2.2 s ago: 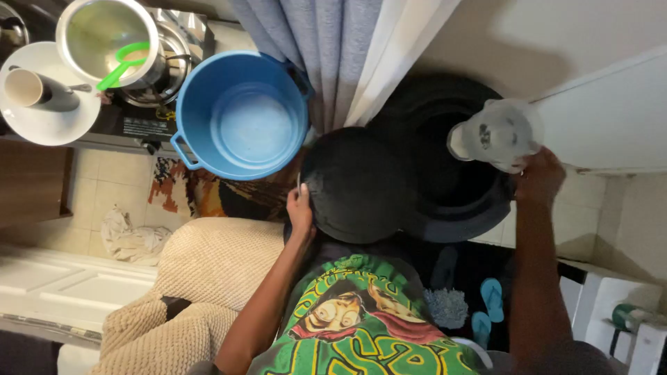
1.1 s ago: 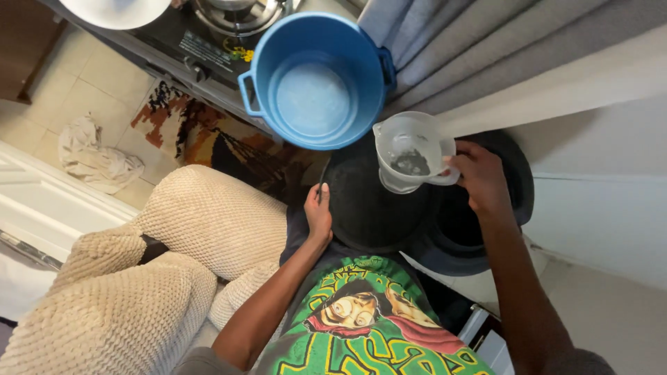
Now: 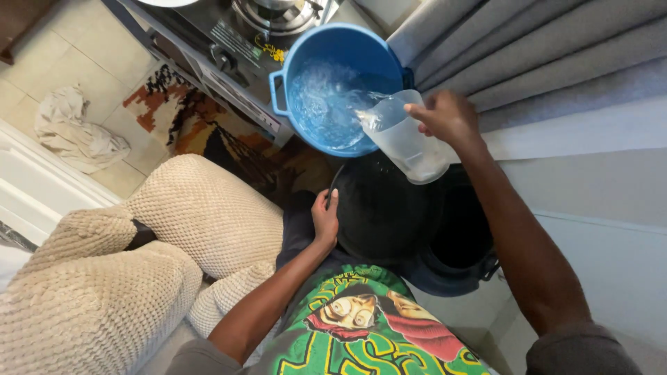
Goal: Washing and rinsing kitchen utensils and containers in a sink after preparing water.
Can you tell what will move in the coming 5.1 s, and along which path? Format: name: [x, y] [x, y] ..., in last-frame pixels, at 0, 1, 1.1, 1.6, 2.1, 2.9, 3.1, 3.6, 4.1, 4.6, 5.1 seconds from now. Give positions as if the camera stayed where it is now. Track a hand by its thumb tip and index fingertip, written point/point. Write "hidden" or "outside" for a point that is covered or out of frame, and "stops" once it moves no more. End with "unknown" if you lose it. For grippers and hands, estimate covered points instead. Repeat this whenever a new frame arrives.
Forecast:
clear plastic jug: [406, 138] [394, 112] [411, 117] [487, 217] [476, 223] [449, 217] [468, 232] [520, 240] [440, 174] [412, 145] [409, 136]
right hand: [403, 111]/[422, 122] [387, 88]/[410, 81] [421, 113]/[441, 104] [503, 228]/[505, 228] [452, 216]/[465, 209] [465, 238]/[465, 237] [484, 251]/[487, 251] [554, 275]/[546, 264] [475, 189]/[478, 177] [428, 136]/[443, 133] [401, 97]/[421, 122]

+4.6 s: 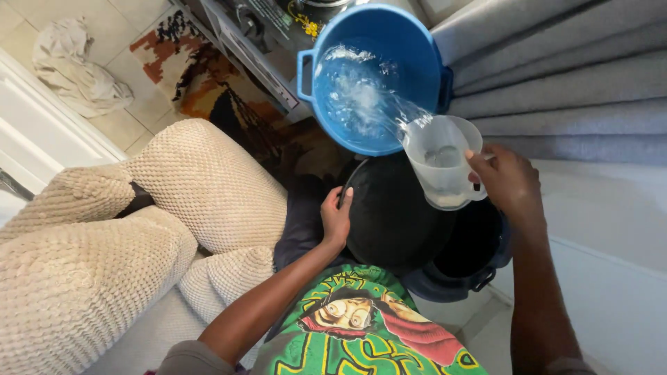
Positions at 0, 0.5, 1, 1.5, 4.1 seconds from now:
clear plastic jug: [444, 161] [442, 151] [440, 123] [486, 163] [496, 261]
right hand: [465, 157]/[479, 155] [442, 107]/[458, 138] [414, 55]/[470, 55] [517, 187]/[519, 169] [503, 288]/[505, 291]

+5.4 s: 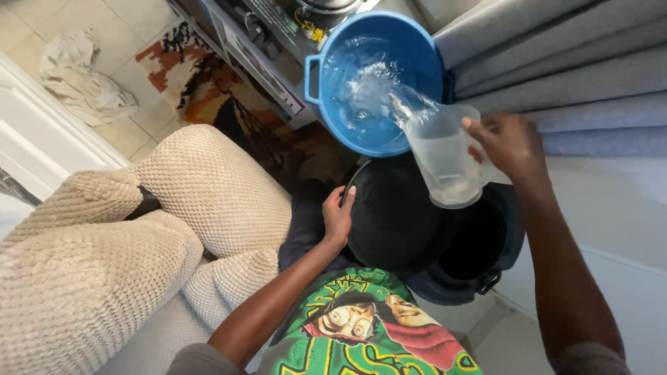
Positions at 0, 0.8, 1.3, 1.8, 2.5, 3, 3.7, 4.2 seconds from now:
clear plastic jug: [446, 156] [469, 115] [450, 128] [485, 273] [462, 289] [452, 287] [545, 365] [481, 332]
round black container lid: [402, 214] [404, 214] [408, 219] [410, 217] [421, 218] [413, 212] [575, 270] [512, 267]
left hand: [353, 188]/[355, 190] [353, 190]/[354, 190] [351, 190]/[353, 190] [354, 189]/[357, 192] [357, 189]/[359, 192] [350, 162]/[355, 171] [352, 135]/[350, 145] [353, 132]/[347, 142]
right hand: [467, 123]/[473, 136] [445, 42]/[480, 55] [488, 124]/[494, 115] [518, 270]/[529, 264] [471, 235]/[464, 234] [459, 253]/[457, 237] [585, 331]/[580, 333] [487, 293]/[498, 295]

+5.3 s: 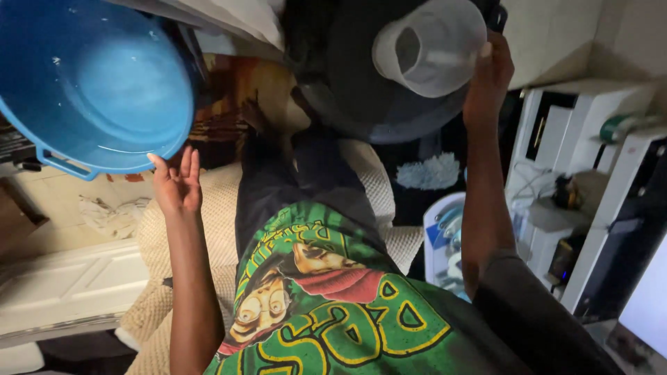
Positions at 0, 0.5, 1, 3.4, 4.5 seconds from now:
blue plastic basin: [94, 83] [94, 83] [94, 83] outside outside
left hand: [150, 157]/[166, 147] [151, 150]/[169, 151] [156, 152]/[175, 152] outside outside
right hand: [490, 51]/[475, 36] [420, 148]/[434, 146] [388, 104]/[417, 91] outside outside

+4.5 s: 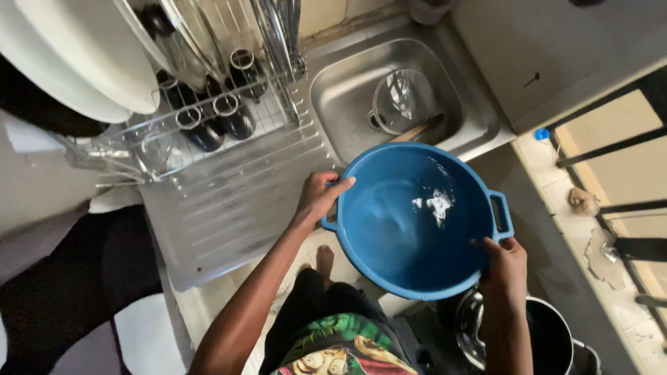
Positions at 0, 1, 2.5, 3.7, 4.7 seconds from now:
blue plastic basin: [415, 221] [417, 140] [427, 118] [420, 132] [325, 170]
left hand: [351, 183]/[341, 194] [361, 115]/[366, 124] [348, 136]/[350, 146] [371, 110]/[373, 121] [271, 162]/[262, 159]
right hand: [475, 238]/[482, 232] [465, 159]/[481, 150] [483, 129]/[493, 122] [464, 159]/[483, 152] [384, 195]/[394, 183]

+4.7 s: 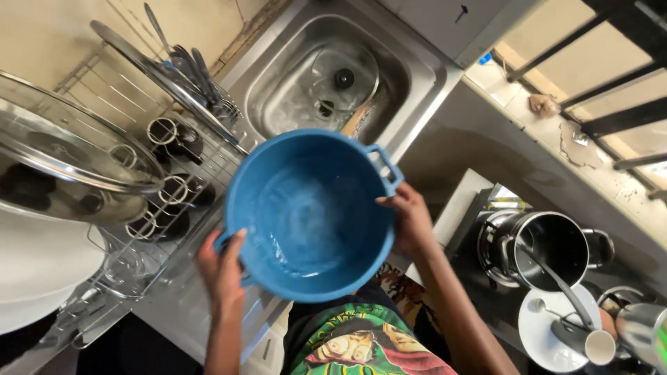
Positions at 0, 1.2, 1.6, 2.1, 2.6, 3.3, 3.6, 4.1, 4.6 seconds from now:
blue plastic basin: [310, 215] hidden [610, 364] [610, 364] [610, 364] [610, 364] [610, 364] [610, 364] hidden
green tea strainer: hidden outside outside outside [621, 322] outside [665, 211] [358, 95] [332, 115]
dark mug with cream interior: [588, 342] [588, 342] [588, 342] [588, 342] [593, 336] outside [600, 231] [364, 125] [373, 140]
small metal spoon: [544, 308] [544, 308] [544, 308] [561, 307] [553, 323] outside [482, 159] hidden hidden
black ladle: [552, 275] [552, 275] [552, 275] [552, 275] [552, 275] [656, 269] [457, 157] [313, 127] [396, 140]
right hand: [376, 203]/[379, 186] outside outside outside [618, 344]/[613, 342] outside [617, 237]/[620, 247] [372, 121]/[371, 126] [416, 182]/[414, 166]

